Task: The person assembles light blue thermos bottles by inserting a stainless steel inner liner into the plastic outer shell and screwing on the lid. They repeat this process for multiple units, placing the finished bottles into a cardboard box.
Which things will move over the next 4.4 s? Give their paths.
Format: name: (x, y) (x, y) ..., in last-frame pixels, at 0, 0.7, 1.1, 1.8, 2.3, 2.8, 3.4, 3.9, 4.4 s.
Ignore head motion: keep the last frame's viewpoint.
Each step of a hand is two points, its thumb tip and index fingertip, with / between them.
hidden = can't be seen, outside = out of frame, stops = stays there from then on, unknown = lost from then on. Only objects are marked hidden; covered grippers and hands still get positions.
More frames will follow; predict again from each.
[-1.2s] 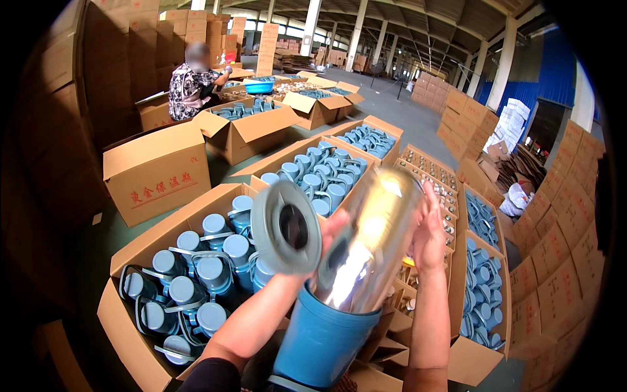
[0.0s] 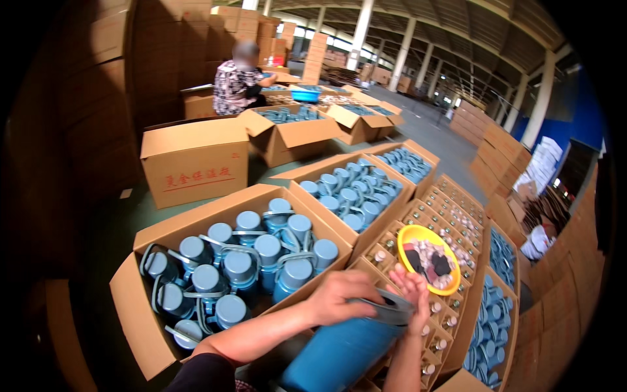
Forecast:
blue plastic thermos shell: (343, 351) (335, 356) (333, 357) (325, 356) (323, 354) (328, 353) (328, 353) (322, 381) (323, 386)
grey ring-shaped screw cap: (384, 306) (372, 317) (368, 309) (363, 308) (348, 303) (352, 302) (367, 315) (360, 363) (387, 348)
left hand: (370, 311)/(374, 294) (364, 351)/(368, 319) (357, 347)/(366, 314) (353, 334)/(350, 312) (371, 326)/(366, 312) (386, 329)/(381, 312) (362, 329)/(367, 319) (356, 331)/(370, 345) (328, 335)/(335, 345)
right hand: (429, 284)/(409, 280) (420, 330)/(399, 324) (409, 333)/(381, 310) (409, 304)/(369, 300) (398, 300)/(361, 291) (409, 301)/(367, 279) (405, 303)/(360, 301) (381, 362)/(358, 363) (391, 345)/(394, 337)

